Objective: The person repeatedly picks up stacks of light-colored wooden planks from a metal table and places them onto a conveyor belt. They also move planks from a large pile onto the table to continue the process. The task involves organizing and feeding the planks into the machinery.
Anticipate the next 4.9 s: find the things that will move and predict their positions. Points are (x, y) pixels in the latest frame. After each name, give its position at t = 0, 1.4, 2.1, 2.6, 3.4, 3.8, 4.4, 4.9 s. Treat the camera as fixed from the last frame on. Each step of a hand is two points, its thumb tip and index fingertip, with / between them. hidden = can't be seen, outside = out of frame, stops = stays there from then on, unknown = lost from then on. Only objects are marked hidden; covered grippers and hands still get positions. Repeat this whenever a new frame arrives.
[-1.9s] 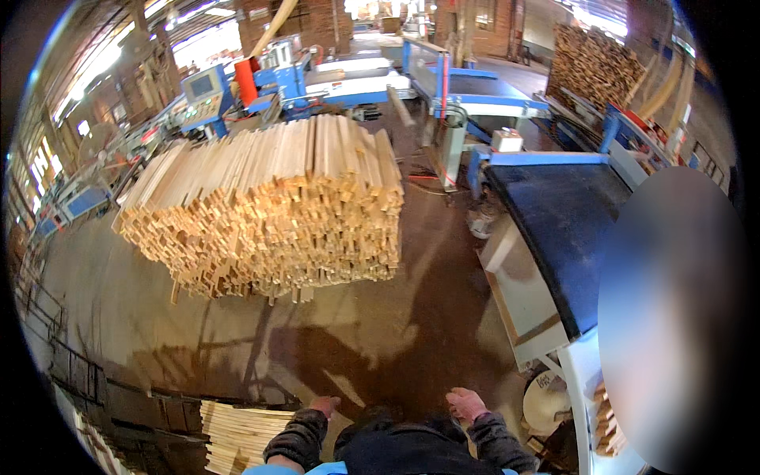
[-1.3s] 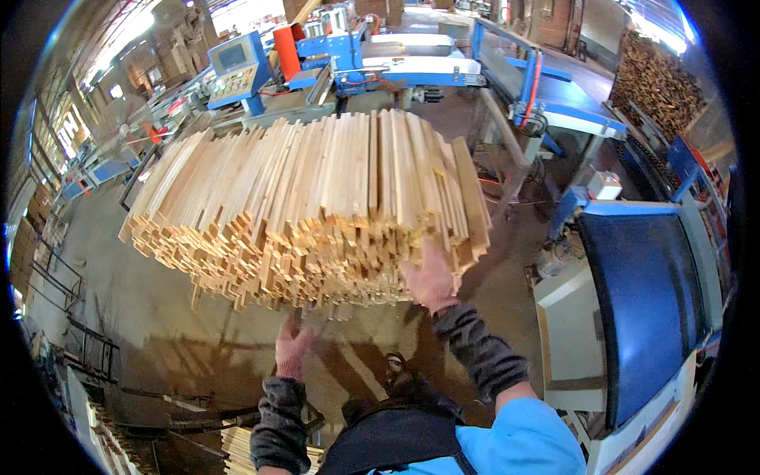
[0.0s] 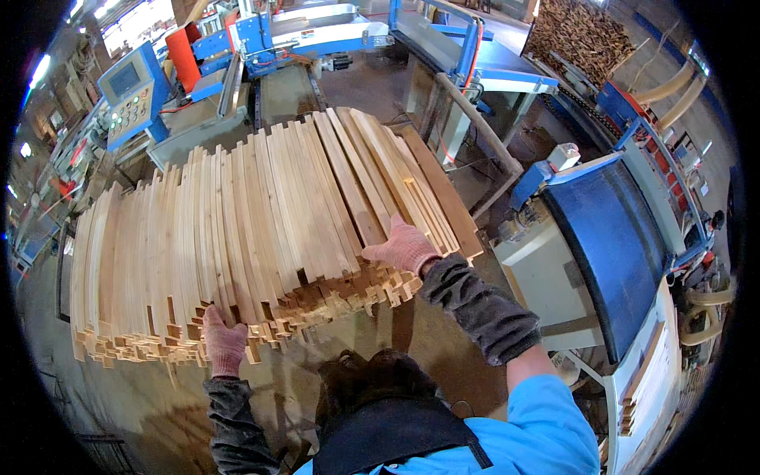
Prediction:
layer of pale wooden planks: (291, 216) (305, 270) (316, 294) (325, 282) (578, 288) (612, 296) (606, 234) (602, 218)
left hand: (240, 323)/(216, 305) (230, 320)/(234, 310) (253, 340)/(257, 333) (236, 333)/(236, 324) (512, 272)/(510, 266) (591, 265)/(584, 268) (588, 208)/(581, 187) (595, 228)/(595, 214)
right hand: (373, 254)/(400, 230) (391, 273)/(408, 259) (401, 294)/(397, 288) (410, 313)/(415, 282) (606, 346)/(608, 333) (620, 340)/(616, 339) (622, 266)/(620, 264) (613, 251)/(615, 266)

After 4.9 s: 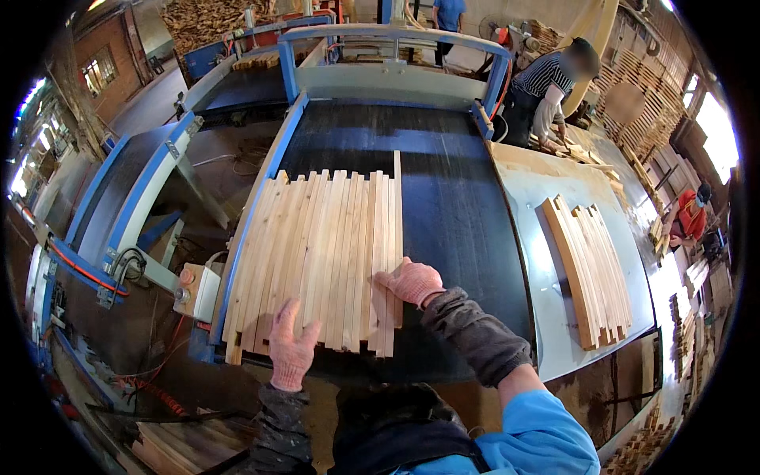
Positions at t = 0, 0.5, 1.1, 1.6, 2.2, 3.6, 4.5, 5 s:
left hand: (314, 324)/(296, 300) (337, 444)/(336, 433) outside unknown
right hand: (380, 275)/(408, 266) (385, 361)/(394, 329) outside unknown

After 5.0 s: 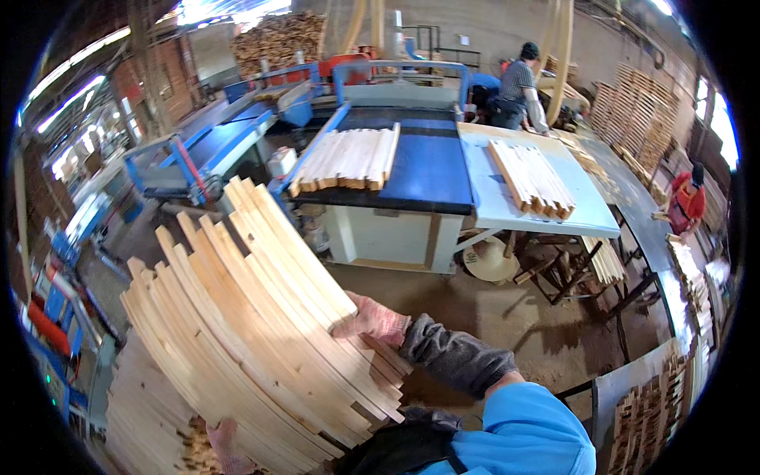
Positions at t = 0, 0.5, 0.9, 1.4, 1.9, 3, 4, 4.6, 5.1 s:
layer of pale wooden planks: (261, 332) (431, 215) (458, 182) (450, 159) (441, 148) (432, 136) stops
left hand: (229, 418)/(230, 416) (363, 254)/(364, 255) (416, 195)/(418, 204) (422, 169)/(411, 175) (403, 168)/(390, 158) (310, 163)/(292, 152) (326, 172)/(327, 174) (485, 249)/(490, 259) (507, 209)/(503, 202)
right hand: (333, 335)/(324, 298) (475, 243)/(476, 231) (496, 209)/(497, 211) (484, 177)/(485, 179) (460, 164)/(462, 169) (503, 178)/(507, 176) (492, 202)/(504, 188) (503, 268)/(508, 261) (557, 276)/(558, 274)

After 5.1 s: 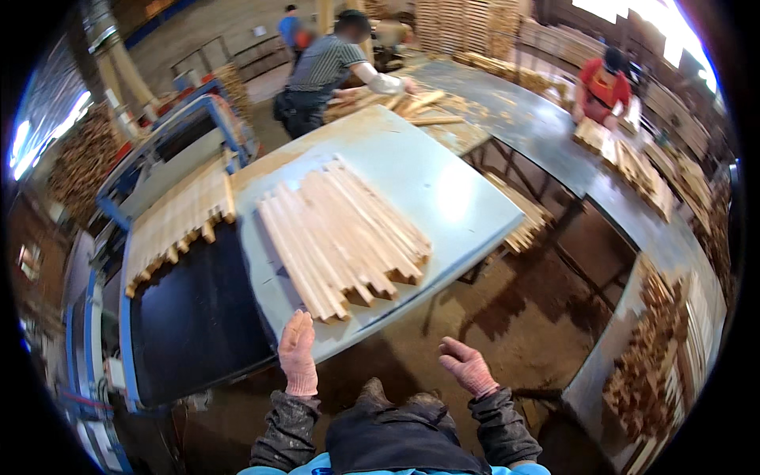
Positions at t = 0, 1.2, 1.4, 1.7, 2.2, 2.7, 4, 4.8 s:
small batch of pale wooden planks: (342, 237) (361, 231) (326, 239) (271, 275) (178, 333) (152, 330) stops
left hand: (310, 332)/(302, 314) (314, 306)/(293, 284) (314, 296)/(289, 279) (251, 317)/(231, 308) (160, 363)/(149, 364) (223, 456)/(226, 451) unknown
right hand: (440, 358)/(443, 341) (399, 190)/(412, 199) (383, 197)/(400, 204) (314, 251)/(336, 251) (200, 324)/(210, 320) (185, 318)/(189, 314) outside outside

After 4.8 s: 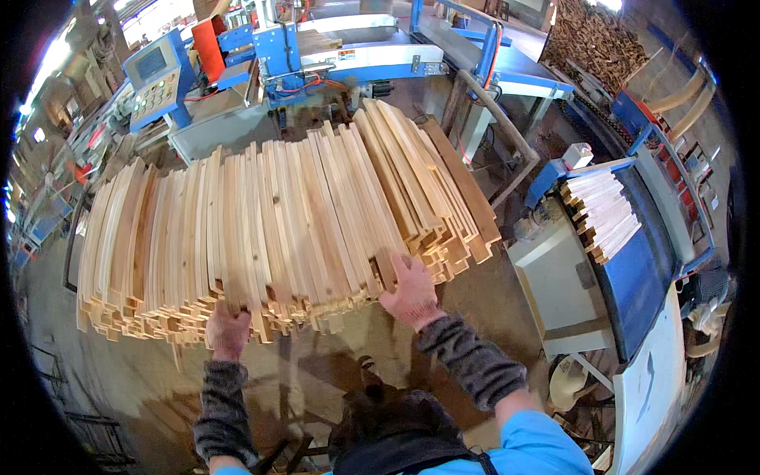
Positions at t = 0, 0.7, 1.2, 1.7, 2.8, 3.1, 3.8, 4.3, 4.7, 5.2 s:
layer of knotty wooden planks: (303, 220) (320, 277) (316, 279) (321, 272) (615, 326) (628, 351) (628, 293) (625, 293) (622, 281) (635, 289)
single wooden plank: hidden hidden hidden hidden hidden hidden hidden (642, 330) (646, 339) (658, 334)
left hand: (244, 314)/(231, 312) (243, 307)/(244, 310) (249, 307)/(249, 314) (233, 308)/(244, 306) (592, 301)/(588, 295) (620, 318)/(613, 318) (625, 252)/(616, 243) (600, 211)/(595, 212) (574, 162)/(570, 141) (595, 183)/(589, 162)
right hand: (387, 293)/(397, 253) (400, 267)/(404, 274) (390, 275)/(389, 274) (382, 285)/(386, 274) (628, 380)/(625, 375) (629, 397)/(625, 395) (640, 331)/(635, 334) (639, 327)/(634, 339) (641, 343)/(637, 351) (647, 330)/(647, 332)

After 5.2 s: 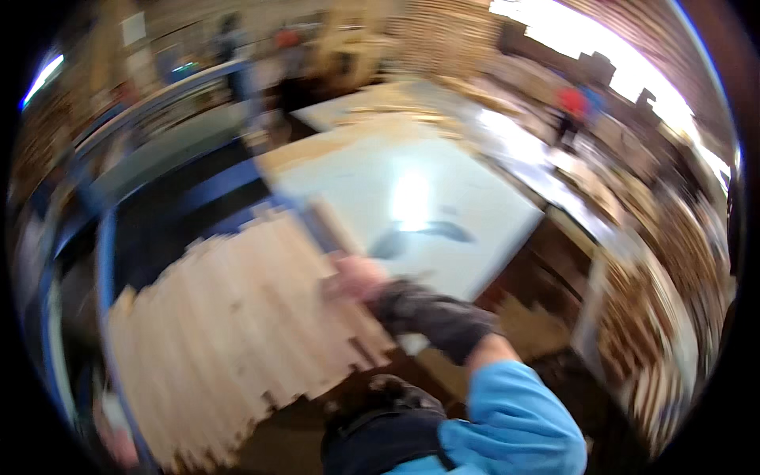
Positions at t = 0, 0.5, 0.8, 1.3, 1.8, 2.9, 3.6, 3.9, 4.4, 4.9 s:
layer of knotty wooden planks: (267, 315) (252, 296) (268, 197) (268, 197) hidden hidden hidden hidden hidden hidden
left hand: (135, 407)/(111, 400) (178, 370)/(169, 359) (233, 365)/(239, 355) (515, 311)/(511, 309) (542, 285)/(536, 289) (575, 220)/(566, 220) (575, 188)/(568, 175) (569, 183)/(565, 171) (558, 185)/(555, 172) (563, 182)/(555, 182)
right hand: (336, 278)/(337, 271) (306, 305)/(306, 284) (339, 318)/(330, 294) (535, 315)/(524, 309) (562, 298)/(553, 301) (587, 224)/(582, 230) (576, 212)/(572, 223) (574, 208)/(570, 215) (572, 182)/(576, 187) (564, 185)/(564, 190)

